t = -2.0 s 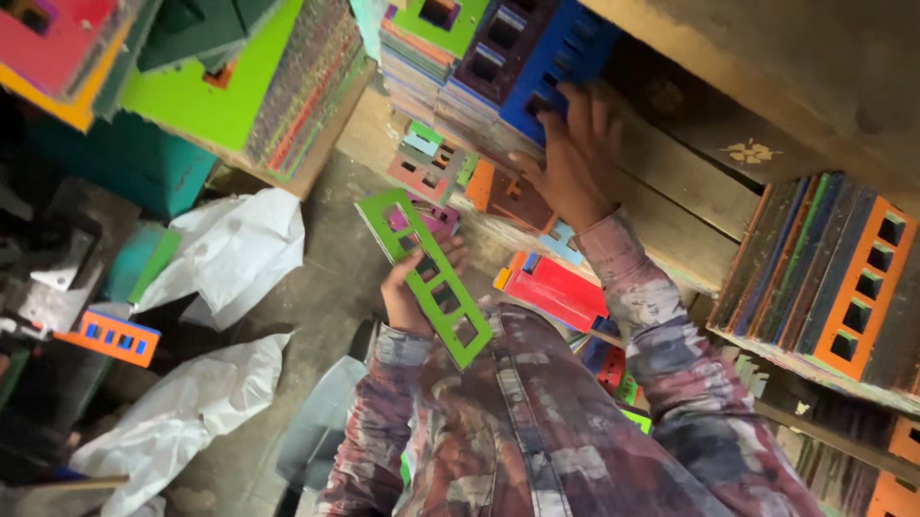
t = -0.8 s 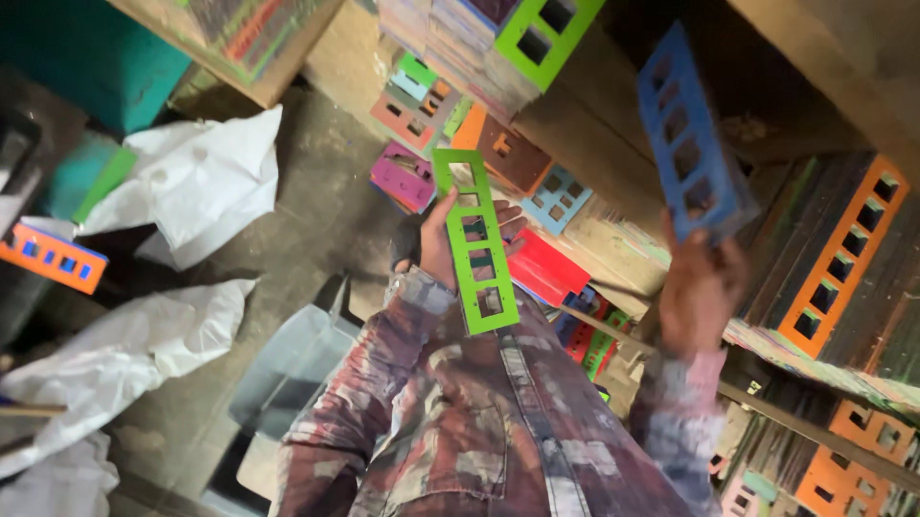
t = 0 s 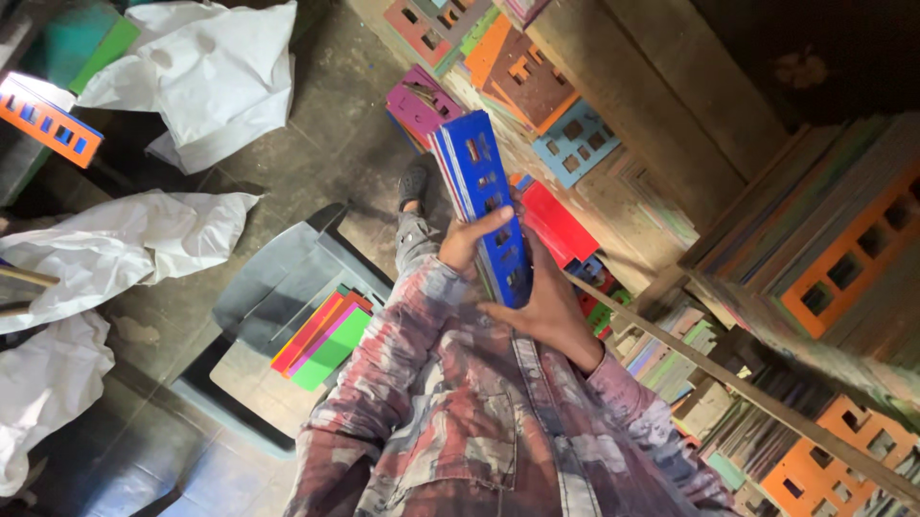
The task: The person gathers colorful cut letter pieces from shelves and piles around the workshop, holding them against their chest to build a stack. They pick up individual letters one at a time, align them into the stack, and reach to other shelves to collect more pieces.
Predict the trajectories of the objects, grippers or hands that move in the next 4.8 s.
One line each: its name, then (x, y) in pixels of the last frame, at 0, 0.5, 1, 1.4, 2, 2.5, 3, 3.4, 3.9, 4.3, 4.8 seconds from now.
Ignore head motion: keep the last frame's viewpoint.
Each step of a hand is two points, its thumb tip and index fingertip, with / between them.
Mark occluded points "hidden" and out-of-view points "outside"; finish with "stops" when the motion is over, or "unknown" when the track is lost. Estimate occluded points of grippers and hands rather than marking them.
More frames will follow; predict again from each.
stack of colorful cut-out plates: (474, 213) (404, 198) (372, 176) (365, 154) (371, 157) (400, 156) (380, 168) (352, 164) (362, 178) (352, 160) (344, 154)
bunch of blue cut-out plates: (484, 208) (410, 194) (375, 173) (370, 151) (375, 154) (406, 155) hidden hidden hidden hidden hidden
bunch of green-topped cut-out plates: (592, 5) (592, 5) outside outside outside (494, 103) (390, 150) (367, 158) (371, 175) (359, 157) (352, 152)
left hand: (505, 212)/(511, 189) (386, 185)/(436, 157) (344, 153)/(402, 133) (342, 124)/(399, 119) (344, 124)/(405, 122) (360, 117)/(427, 123) (375, 155)/(422, 139) (333, 173)/(396, 134) (324, 176)/(372, 130) (311, 158)/(362, 117) (303, 153)/(354, 113)
right hand: (477, 313)/(523, 221) (493, 170)/(528, 105) outside outside outside (505, 214)/(519, 199) (402, 271)/(410, 233) (376, 256)/(378, 205) outside outside outside

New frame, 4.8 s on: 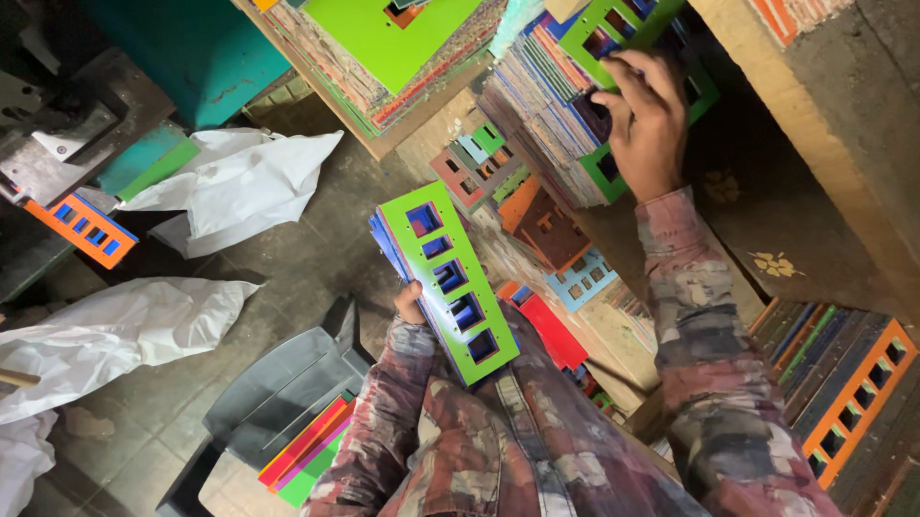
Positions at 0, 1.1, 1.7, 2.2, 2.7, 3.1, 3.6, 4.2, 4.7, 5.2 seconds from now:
stack of colorful cut-out plates: (446, 284) (422, 279) (428, 283) (425, 276) (422, 271) (433, 271) (443, 286) (457, 298) (470, 302) (493, 277)
bunch of green-topped cut-out plates: (450, 281) (426, 278) (433, 281) (430, 273) (427, 269) (439, 268) hidden hidden hidden hidden
green-topped bunch of multicolored plates: (621, 29) (633, 41) (630, 49) (639, 39) (653, 74) (580, 204) (462, 279) (474, 292) (484, 298) hidden
left hand: (416, 286)/(450, 247) (392, 282)/(419, 239) (399, 280)/(431, 243) (396, 273)/(429, 234) (392, 271)/(421, 231) (403, 271)/(440, 238) (416, 292)/(453, 253) (428, 310)/(460, 266) (424, 284)/(458, 264) (496, 328)/(490, 267)
right hand: (605, 92)/(602, 57) (646, 95)/(655, 66) (621, 64)/(616, 69) (641, 68)/(637, 59) (659, 130)/(659, 104) (600, 296)/(594, 260) (505, 354)/(495, 311) (512, 340)/(501, 297) (506, 370)/(487, 314) (503, 360)/(555, 286)

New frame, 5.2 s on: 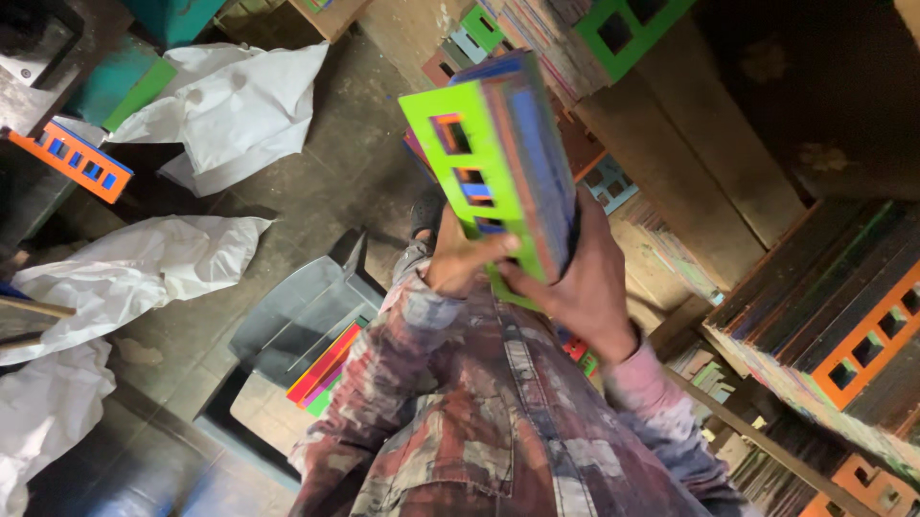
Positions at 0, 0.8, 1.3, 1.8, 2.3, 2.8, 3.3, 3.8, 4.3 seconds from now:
stack of colorful cut-out plates: (496, 180) (477, 258) (479, 299) (472, 295) (449, 262) stops
left hand: (501, 236)/(495, 173) (428, 250)/(510, 213) (406, 292)/(462, 250) (402, 291)/(458, 248) (391, 260)/(454, 222) (391, 264)/(452, 221) (389, 263)/(450, 226) (386, 263)/(444, 226) (385, 259)/(443, 222)
right hand: (507, 268)/(566, 186) (537, 290)/(543, 269) (563, 333)/(559, 308) (536, 342)/(561, 294) (525, 299)/(528, 265) (526, 292)/(526, 258) (504, 313)/(517, 260) (535, 297)/(517, 259) (517, 305)/(521, 254)

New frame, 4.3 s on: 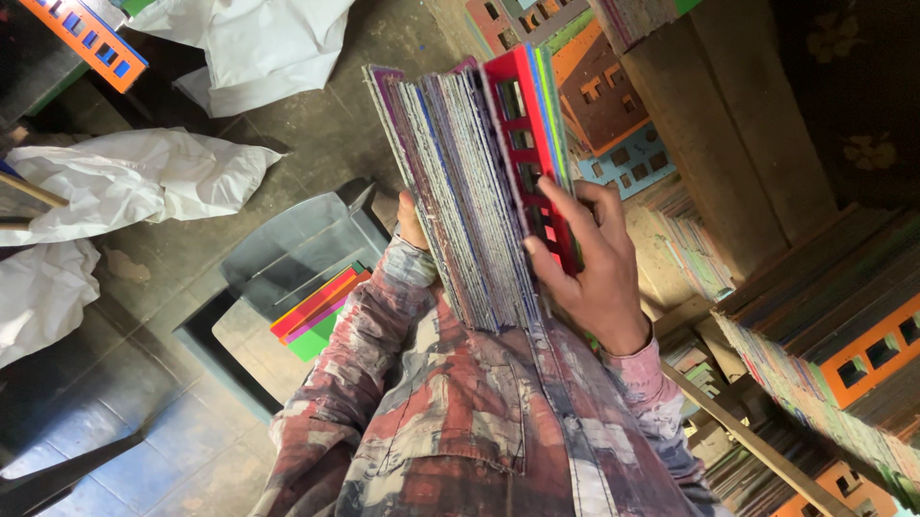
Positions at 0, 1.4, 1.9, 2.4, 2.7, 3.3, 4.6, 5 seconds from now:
right hand: (534, 240)/(550, 182) (554, 233)/(551, 184) (517, 260)/(543, 190) (548, 234)/(535, 192) (509, 270)/(535, 191) (525, 254)/(526, 205) (532, 248)/(531, 193) (508, 266)/(518, 209)

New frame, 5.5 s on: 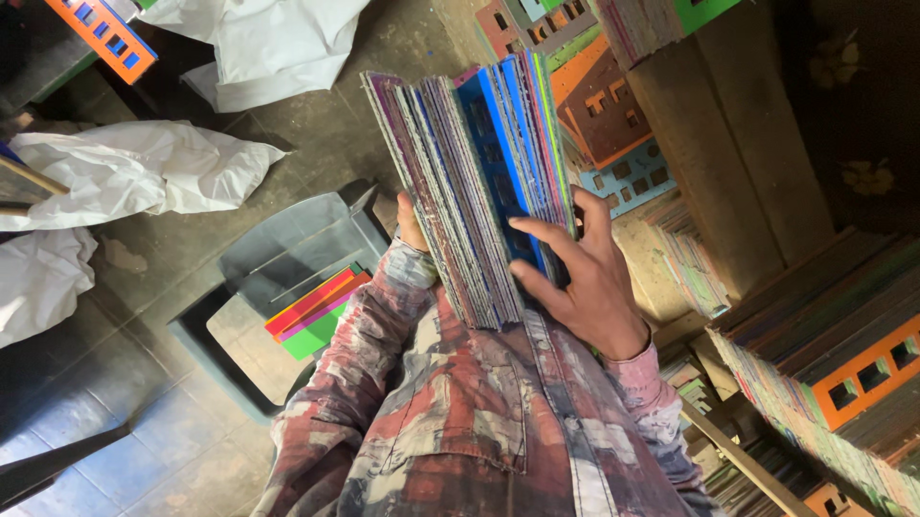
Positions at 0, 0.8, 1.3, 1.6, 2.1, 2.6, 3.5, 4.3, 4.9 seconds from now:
stack of colorful cut-out plates: (448, 198) (444, 199) (442, 200) (439, 200) (433, 198) (427, 199) (416, 204) stops
left hand: (396, 188)/(461, 168) (395, 187)/(460, 161) (393, 190)/(456, 164) (393, 189)/(454, 163) (387, 191)/(449, 162) (382, 188)/(453, 162) (378, 193)/(444, 163) stops
right hand: (517, 268)/(520, 224) (513, 276)/(520, 220) (511, 276)/(516, 226) (522, 261)/(511, 223) (500, 280)/(504, 221) (519, 256)/(500, 220) (498, 270)/(492, 223) (500, 266)/(483, 233) (508, 265)/(478, 240)

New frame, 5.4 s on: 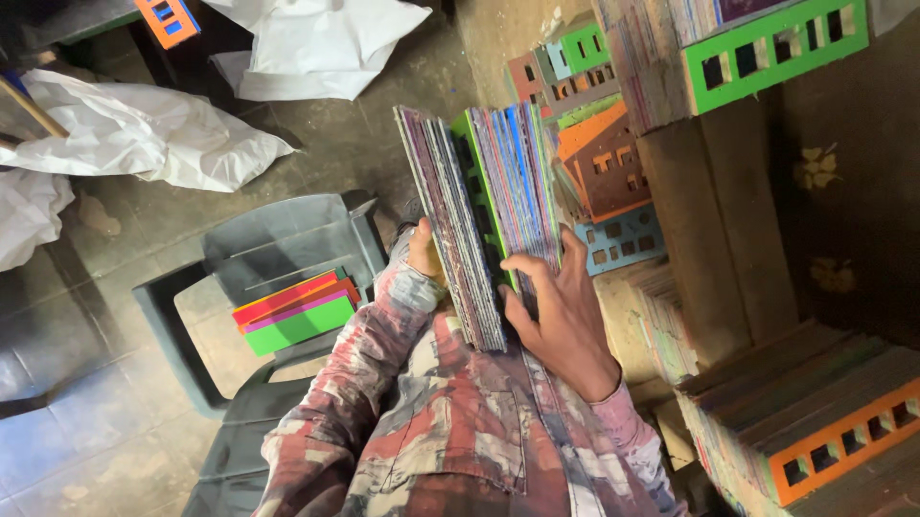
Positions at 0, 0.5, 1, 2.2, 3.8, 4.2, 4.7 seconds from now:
stack of colorful cut-out plates: (451, 227) (473, 246) (463, 270) (417, 233) (433, 191) (341, 173) (359, 167)
green-topped bunch of multicolored plates: (513, 201) (534, 219) (537, 256) (702, 266) hidden (685, 263) (674, 273)
left hand: (420, 210)/(473, 208) (448, 250)/(491, 236) (439, 273)/(481, 245) (379, 243)/(447, 238) (420, 192)/(431, 166) (330, 180)/(372, 165) (326, 170)/(380, 168)
right hand: (504, 294)/(516, 249) (505, 284)/(583, 227) (523, 316)/(592, 274) (681, 265)/(745, 284) unknown

